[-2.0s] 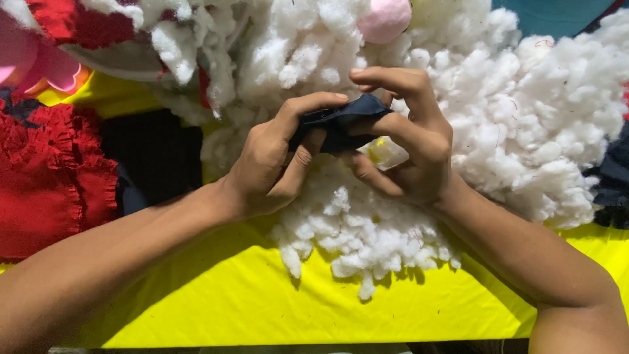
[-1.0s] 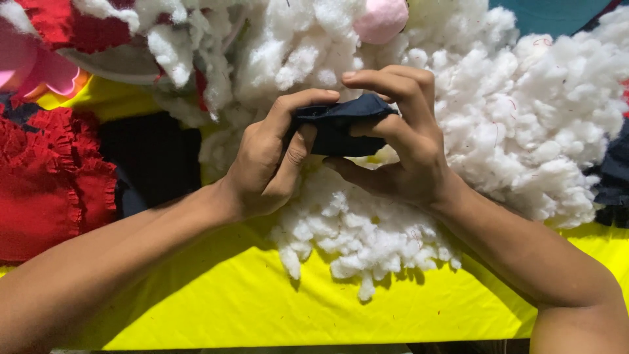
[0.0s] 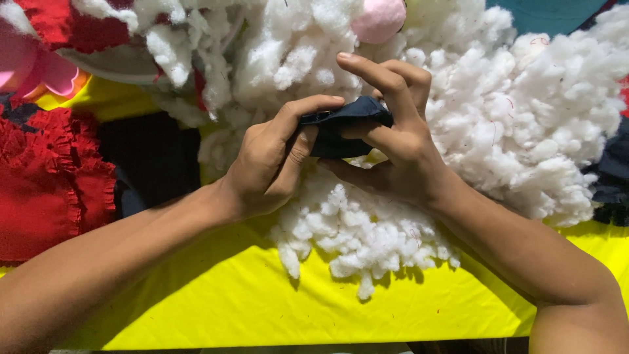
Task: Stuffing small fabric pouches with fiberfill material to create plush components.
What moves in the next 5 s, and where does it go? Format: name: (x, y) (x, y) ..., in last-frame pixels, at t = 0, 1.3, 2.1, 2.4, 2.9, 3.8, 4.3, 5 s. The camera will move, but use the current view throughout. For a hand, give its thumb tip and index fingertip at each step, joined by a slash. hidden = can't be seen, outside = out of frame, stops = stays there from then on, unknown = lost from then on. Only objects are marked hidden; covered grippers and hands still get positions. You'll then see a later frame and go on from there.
small navy fabric pouch: (341, 128) (345, 125) (337, 118) (337, 113) (337, 112) (344, 125) stops
white fiberfill tuft: hidden hidden hidden hidden (349, 143) (338, 117) (338, 118) hidden
left hand: (312, 131)/(335, 101) (309, 125)/(333, 97) (296, 114)/(320, 87) (292, 108)/(316, 81) (290, 98)/(326, 73) (301, 120)/(336, 92) (299, 119)/(334, 94) (296, 111)/(335, 85)
right hand: (320, 146)/(342, 131) (319, 148)/(343, 119) (342, 155)/(366, 117) (331, 219)/(334, 176) (355, 154)/(358, 158) (347, 129)/(355, 116) (330, 138)/(342, 127) (333, 140)/(350, 119)

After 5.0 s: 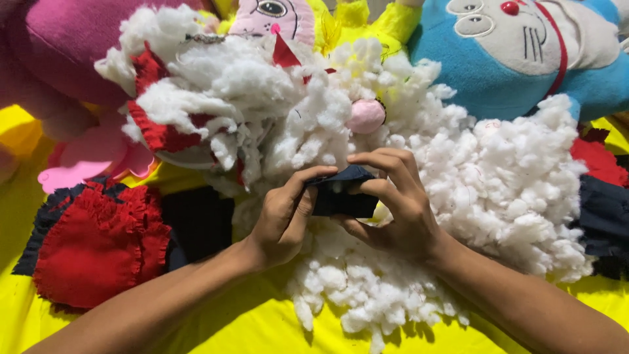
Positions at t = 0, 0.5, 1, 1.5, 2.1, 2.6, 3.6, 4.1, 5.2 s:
small navy fabric pouch: (343, 193) (344, 194) (344, 193) (344, 196) (341, 192) (342, 194) (341, 195) (336, 191) (323, 168)
left hand: (305, 184)/(335, 165) (308, 183)/(337, 165) (306, 185)/(336, 166) (307, 184)/(334, 164) (309, 187)/(334, 168) (312, 192)/(331, 171) (313, 193)/(333, 173) (303, 188)/(323, 166) (293, 179)/(298, 151)
right hand: (335, 205)/(346, 189) (331, 214)/(341, 196) (335, 211)/(340, 191) (335, 216)/(339, 194) (339, 213)/(336, 193) (335, 211)/(354, 188) (334, 214)/(352, 191) (335, 218)/(354, 184) (370, 207)/(372, 205)

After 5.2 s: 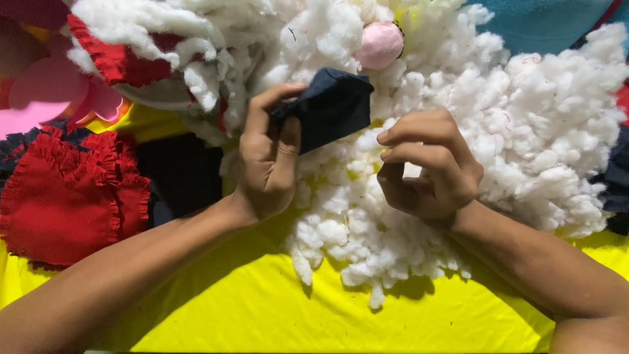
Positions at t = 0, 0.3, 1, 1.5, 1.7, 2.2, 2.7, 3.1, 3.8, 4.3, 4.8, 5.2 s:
small navy fabric pouch: (328, 110) (343, 132) (347, 141) (345, 135) (342, 137) (344, 139) (345, 139) (344, 138) (351, 140) stops
left hand: (292, 124)/(297, 89) (317, 147)/(324, 111) (323, 153)/(335, 120) (325, 147)/(334, 112) (326, 148)/(336, 113) (323, 149)/(337, 115) (320, 143)/(332, 112) (314, 141)/(323, 108) (316, 145)/(328, 113) (307, 148)/(329, 115) (308, 145)/(328, 117) (312, 146)/(330, 117)
right hand: (384, 158)/(386, 155) (370, 147)/(376, 137) (371, 132)/(379, 131) (358, 145)/(362, 124) (359, 151)/(359, 130) (354, 154)/(356, 113) (376, 148)/(384, 134) (363, 146)/(369, 128) (331, 161)/(370, 138) (333, 160)/(373, 133) stops

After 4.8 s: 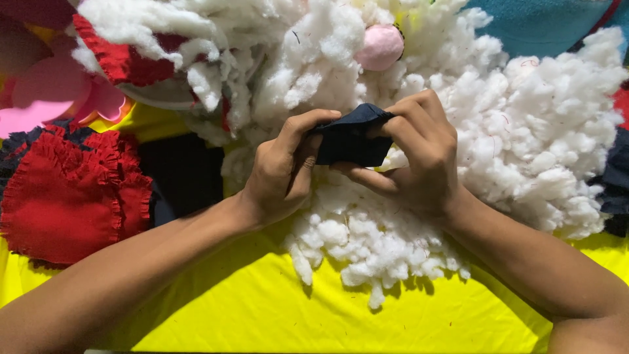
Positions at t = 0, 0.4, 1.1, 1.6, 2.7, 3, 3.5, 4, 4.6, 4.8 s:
left hand: (310, 146)/(329, 117) (314, 146)/(332, 118) (313, 139)/(328, 113) (316, 139)/(329, 114) (302, 135)/(316, 128) (310, 131)/(320, 121) (315, 135)/(327, 115) (309, 138)/(329, 120) (325, 143)/(333, 121) (326, 141)/(332, 119)
right hand: (335, 164)/(377, 133) (334, 161)/(376, 135) (338, 163)/(367, 131) (337, 158)/(377, 142) (371, 139)/(371, 136) (370, 147)/(377, 123) (390, 133)/(385, 123) (386, 143)/(374, 146) (354, 162)/(361, 144) (360, 165)/(362, 145)

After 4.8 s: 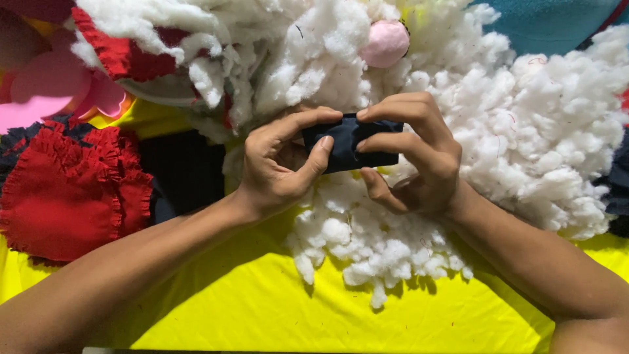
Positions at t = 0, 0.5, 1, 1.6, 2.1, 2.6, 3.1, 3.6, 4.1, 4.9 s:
small navy fabric pouch: (349, 143) (354, 152) (350, 164) (351, 161) (350, 148) (346, 148) (351, 152) (345, 151) (352, 142) (355, 133)
left hand: (329, 139)/(335, 116) (342, 152)/(347, 129) (340, 158)/(341, 146) (335, 155)/(348, 135) (313, 147)/(341, 124) (330, 139)/(339, 120) (354, 156)/(349, 124) (318, 134)/(335, 133) (348, 150)/(339, 129) (336, 141)/(319, 118)
right hand: (364, 164)/(366, 143) (363, 154)/(380, 133) (361, 141)/(370, 130) (367, 135)/(384, 120) (366, 167)/(364, 133) (354, 153)/(362, 134) (369, 135)/(372, 127) (368, 131)/(359, 132) (385, 126)/(369, 123) (384, 134)/(394, 99)

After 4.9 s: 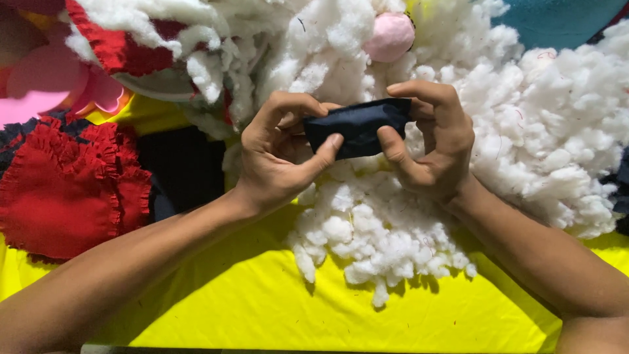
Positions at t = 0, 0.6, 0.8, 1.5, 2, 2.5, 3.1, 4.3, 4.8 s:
small navy fabric pouch: (358, 129) (355, 132) (355, 130) (360, 135) (363, 135) (364, 134) (363, 131) (374, 134) (394, 131)
left hand: (338, 137)/(321, 114) (338, 136)/(333, 119) (331, 133)/(333, 116) (343, 137)/(332, 105) (346, 147)/(346, 137) (340, 142)/(347, 131) (349, 144)/(341, 125) (343, 143)/(323, 121) (339, 141)/(324, 124)
right hand: (387, 130)/(398, 94) (385, 110)/(387, 113) (391, 120)/(381, 117) (367, 141)/(378, 117) (390, 122)/(381, 121) (373, 138)/(359, 129) (402, 111)/(395, 104) (385, 138)/(407, 97) (418, 131)/(416, 114)

